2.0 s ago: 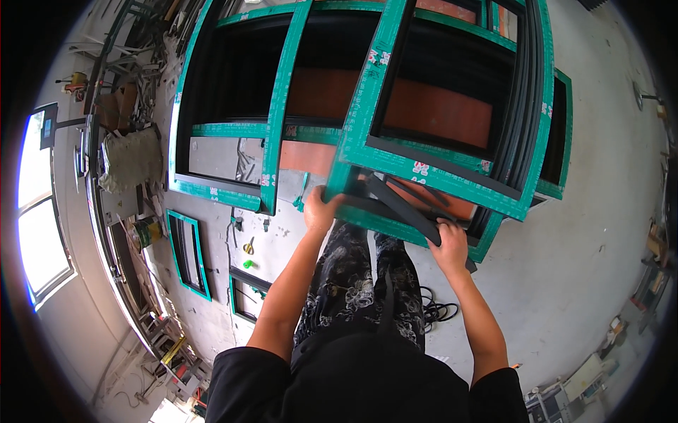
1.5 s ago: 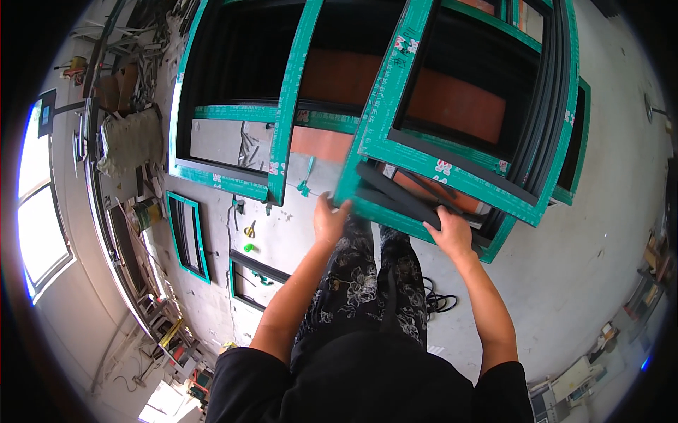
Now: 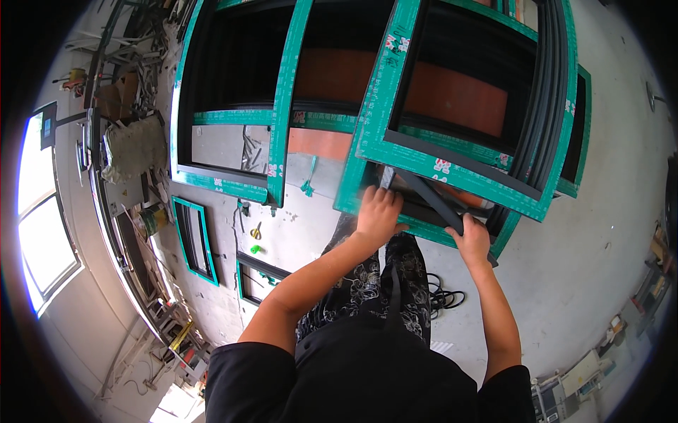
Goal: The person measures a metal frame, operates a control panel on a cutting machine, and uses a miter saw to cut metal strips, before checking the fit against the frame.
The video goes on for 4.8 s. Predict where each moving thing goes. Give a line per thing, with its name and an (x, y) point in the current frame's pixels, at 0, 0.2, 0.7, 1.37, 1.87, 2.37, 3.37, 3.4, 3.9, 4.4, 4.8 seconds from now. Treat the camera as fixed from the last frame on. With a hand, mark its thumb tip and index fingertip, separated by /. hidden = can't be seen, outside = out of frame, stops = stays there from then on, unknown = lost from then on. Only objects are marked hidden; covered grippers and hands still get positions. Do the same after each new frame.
green-taped metal window frame: (471, 85) (476, 86) (490, 68) (501, 50) (499, 54) (493, 68) (496, 77) stops
green-taped metal window frame: (450, 132) (451, 134) (454, 116) (501, 107) stops
black metal strip: (445, 211) (445, 212) (465, 246) (489, 264) (479, 249) (517, 254) (517, 141) (508, 124) outside outside outside
black metal strip: (442, 214) (441, 214) (458, 244) (480, 257) (466, 240) (507, 245) (476, 129) (468, 108) outside outside outside
left hand: (402, 225)/(396, 201) (403, 236)/(413, 197) (404, 215)/(410, 207) (411, 228)/(406, 220) (418, 84)/(388, 74) (443, 119)/(408, 109) (482, 94)/(488, 109) (465, 66)/(474, 81) outside outside outside
right hand: (447, 230)/(464, 224) (447, 230)/(463, 224) (469, 263)/(480, 253) (473, 253)/(474, 257) (460, 236)/(462, 237) (507, 243)/(505, 246) (483, 169)/(477, 159) (477, 156)/(469, 147) outside outside outside

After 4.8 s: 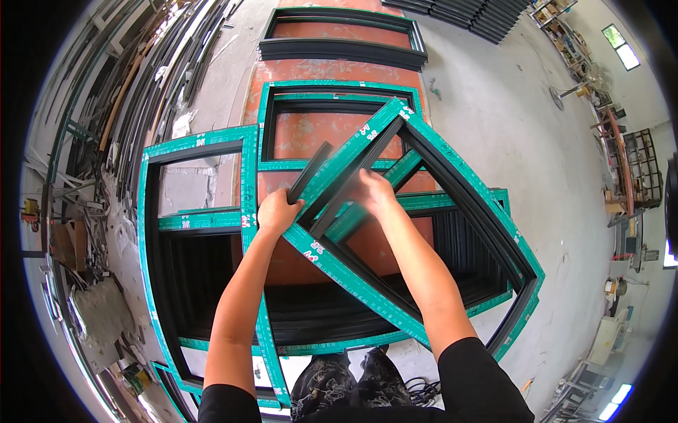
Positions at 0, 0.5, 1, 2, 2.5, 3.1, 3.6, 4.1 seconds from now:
green-taped metal window frame: (422, 231) (422, 231) (422, 231) (422, 231) (415, 231) (411, 223) (408, 230) (411, 230)
black metal strip: (356, 178) (351, 171) (351, 171) (370, 163) stops
black metal strip: (300, 186) (300, 186) (302, 186) (415, 245) (400, 221) (385, 206) stops
left hand: (302, 201)/(290, 197) (303, 203)/(291, 199) (304, 204)/(292, 200) (300, 258)/(278, 249) (324, 204)/(304, 177) (328, 200)/(306, 176) (321, 214)/(299, 184) (323, 208)/(303, 183)
right hand: (360, 168)/(355, 169) (356, 164)/(351, 166) (349, 159)/(351, 168) (408, 262)/(396, 263) (391, 230)/(383, 230) (376, 216)/(369, 212) (372, 212)/(364, 208) (364, 208)/(359, 214)

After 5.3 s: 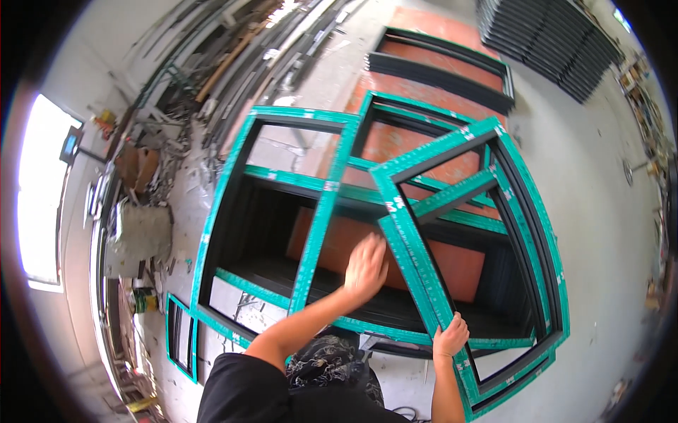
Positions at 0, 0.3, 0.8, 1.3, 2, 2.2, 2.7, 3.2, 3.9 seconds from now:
green-taped metal window frame: (482, 254) (483, 272) (472, 264) (424, 282) stops
green-taped metal window frame: (479, 286) (477, 290) (480, 280) (427, 301) stops
yellow and silver tape measure: hidden hidden hidden hidden (107, 178) (107, 178) (107, 178) (107, 178) (122, 173)
left hand: (384, 264)/(382, 241) (327, 360)/(322, 344) (284, 407)/(279, 406) (270, 403)/(278, 406) (186, 342)/(194, 341) (183, 329)/(187, 324) (124, 259)/(120, 257) (114, 187)/(113, 190) (127, 175)/(125, 178)
right hand: (440, 327)/(457, 313) (449, 312)/(466, 304) (452, 309)/(468, 299) (408, 322)/(415, 314) (196, 318)/(196, 314) (190, 299)/(191, 297) (157, 230)/(160, 228) (157, 230)/(161, 232) (117, 198)/(120, 195)

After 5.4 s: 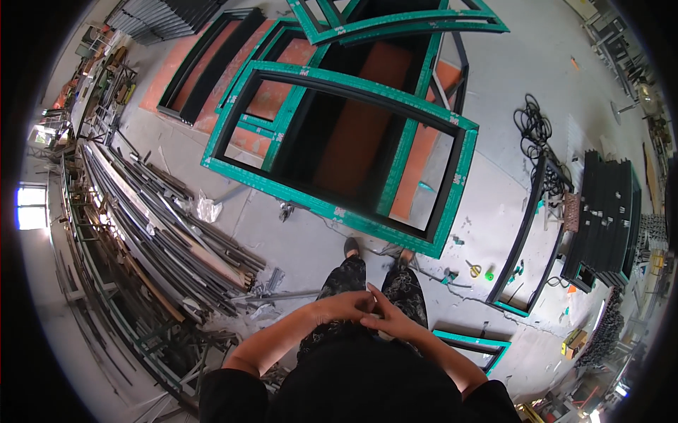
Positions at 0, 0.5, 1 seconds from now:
yellow and silver tape measure: (371, 309) (502, 292) (469, 271)
left hand: (371, 320)/(367, 313) (215, 185)/(216, 191) (403, 241)/(407, 244)
right hand: (363, 321)/(369, 285) (487, 289)/(483, 289) (449, 263)/(445, 264)

